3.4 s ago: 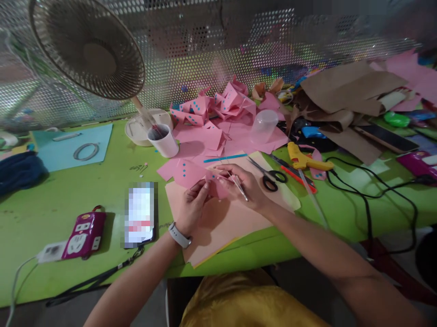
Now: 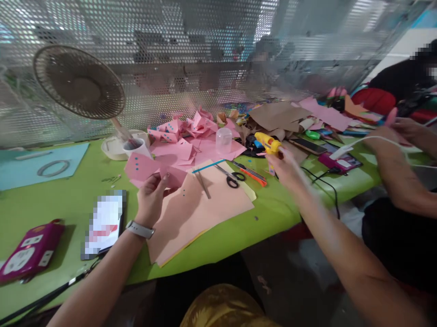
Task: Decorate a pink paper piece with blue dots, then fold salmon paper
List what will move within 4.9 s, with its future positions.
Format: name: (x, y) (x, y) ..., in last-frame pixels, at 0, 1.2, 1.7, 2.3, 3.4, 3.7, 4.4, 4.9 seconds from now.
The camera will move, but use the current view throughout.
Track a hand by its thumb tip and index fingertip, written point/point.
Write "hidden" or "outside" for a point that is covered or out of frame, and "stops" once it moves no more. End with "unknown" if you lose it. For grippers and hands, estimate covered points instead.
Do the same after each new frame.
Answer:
left hand: (171, 175)/(171, 174) (173, 177)/(177, 178) (172, 177)/(175, 175) (174, 178)/(178, 176) stops

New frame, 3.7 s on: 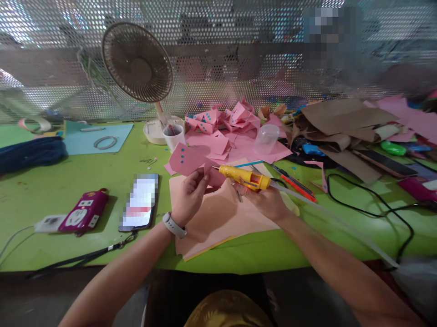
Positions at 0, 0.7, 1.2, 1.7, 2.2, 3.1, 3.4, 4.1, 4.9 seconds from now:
pink paper piece with blue dots: (194, 163) (195, 162) (196, 163) (197, 164) (195, 165) (180, 156) stops
metal tweezers: (237, 192) (237, 192) (237, 192) (237, 192) (237, 192) (237, 192) (237, 192) (232, 188) (242, 170)
yellow hot glue gun: (244, 177) (245, 177) (245, 177) (246, 178) (277, 166) (303, 174) (308, 175) stops
thin blue paper strip: (248, 164) (248, 164) (248, 164) (248, 164) (248, 164) (248, 164) (248, 164) (248, 164) (236, 176)
left hand: (212, 174)/(215, 171) (212, 175)/(215, 174) (212, 175)/(215, 174) (213, 176)/(215, 174) (208, 172)/(210, 168) (194, 163)/(191, 162) stops
right hand: (234, 183)/(239, 185) (234, 184)/(238, 183) (235, 185)/(237, 182) (235, 185)/(236, 181) (264, 176)/(258, 176) unknown

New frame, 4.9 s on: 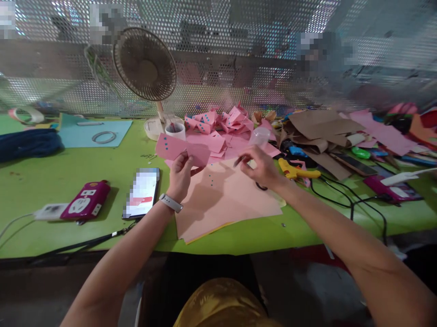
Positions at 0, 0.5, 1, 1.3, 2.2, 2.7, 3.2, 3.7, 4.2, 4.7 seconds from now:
pink paper piece with blue dots: (183, 151) (182, 151) (186, 153) (187, 154) (186, 155) (186, 155) (188, 157) (196, 158) stops
metal tweezers: (240, 160) (241, 167) (232, 159) (233, 157) (229, 161) (230, 160) (234, 158) (244, 162) stops
thin blue paper strip: (231, 171) (227, 177) (218, 175) (218, 176) (215, 175) (215, 175) (210, 174) (213, 174) stops
left hand: (196, 156)/(196, 154) (195, 156)/(195, 154) (197, 159)/(196, 158) (198, 159)/(197, 158) (198, 160)/(196, 160) (198, 160)/(196, 160) (201, 160)/(200, 162) (208, 163)/(207, 162) (211, 164)/(211, 163) (211, 165)/(211, 163)
right hand: (240, 164)/(237, 161) (227, 172)/(231, 177) (217, 157)/(219, 162) (216, 155)/(219, 159) (213, 160)/(216, 163) (214, 159)/(217, 163) (217, 153)/(219, 154) (219, 156)/(217, 156) stops

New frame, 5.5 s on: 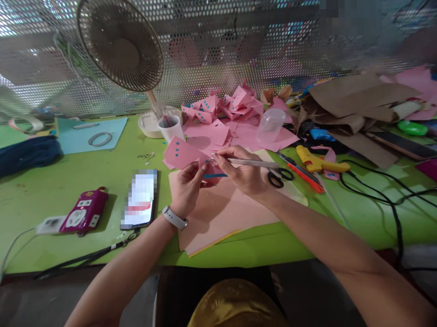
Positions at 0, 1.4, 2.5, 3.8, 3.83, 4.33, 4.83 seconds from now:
metal tweezers: (249, 163) (254, 154) (245, 152) (234, 171) (234, 171) (243, 155) (234, 172)
thin blue paper strip: (216, 175) (223, 176) (241, 132) hidden hidden (233, 139) (206, 139)
left hand: (211, 165)/(211, 165) (210, 165)/(210, 166) (213, 172)/(207, 158) (214, 174)/(208, 158) (215, 174)/(209, 158) (211, 171)/(203, 156) (214, 173)/(204, 159)
right hand: (216, 157)/(215, 157) (221, 148)/(224, 146) (237, 140)/(234, 135) (210, 161)/(210, 161) (211, 160)/(210, 161) (222, 147)/(223, 140) (216, 155)/(213, 157)

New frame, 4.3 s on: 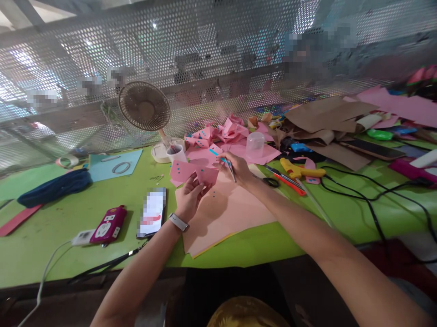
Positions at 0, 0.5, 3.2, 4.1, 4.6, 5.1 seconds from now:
metal tweezers: (230, 169) (225, 182) (225, 172) stops
yellow hot glue gun: (297, 170) (297, 170) (295, 150) (231, 180) (229, 182) (229, 183)
thin blue paper strip: (221, 158) (202, 160) (228, 165) stops
right hand: (215, 165)/(216, 159) (212, 171)/(210, 173) (285, 160)/(284, 154) (223, 192)/(224, 190) stops

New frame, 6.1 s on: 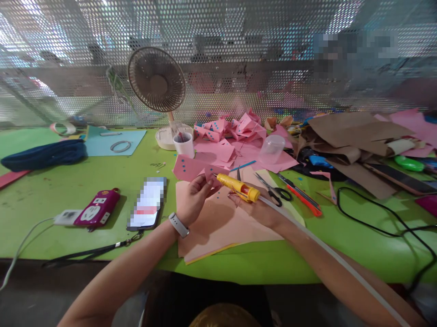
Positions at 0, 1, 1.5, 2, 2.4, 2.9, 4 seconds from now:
pink paper piece with blue dots: (197, 171) (198, 171) (198, 170) (198, 171) (194, 170) (191, 165) (187, 167)
metal tweezers: (238, 175) (238, 175) (238, 175) (238, 175) (238, 175) (238, 175) (250, 161)
yellow hot glue gun: (238, 187) (239, 187) (239, 187) (253, 181) (311, 166) (318, 179) (317, 191)
thin blue paper strip: (242, 166) (242, 166) (242, 166) (242, 166) (242, 166) (242, 166) (236, 160)
left hand: (215, 181)/(217, 175) (215, 181)/(215, 175) (216, 181)/(215, 176) (214, 179)/(213, 173) (212, 177)/(208, 173) (207, 174)/(201, 173) (204, 173)/(199, 171)
right hand: (229, 197)/(230, 194) (232, 197)/(233, 194) (232, 196)/(233, 195) (240, 189)/(240, 186) (299, 175)/(299, 168) (324, 189)/(317, 171) (266, 163)/(263, 157)

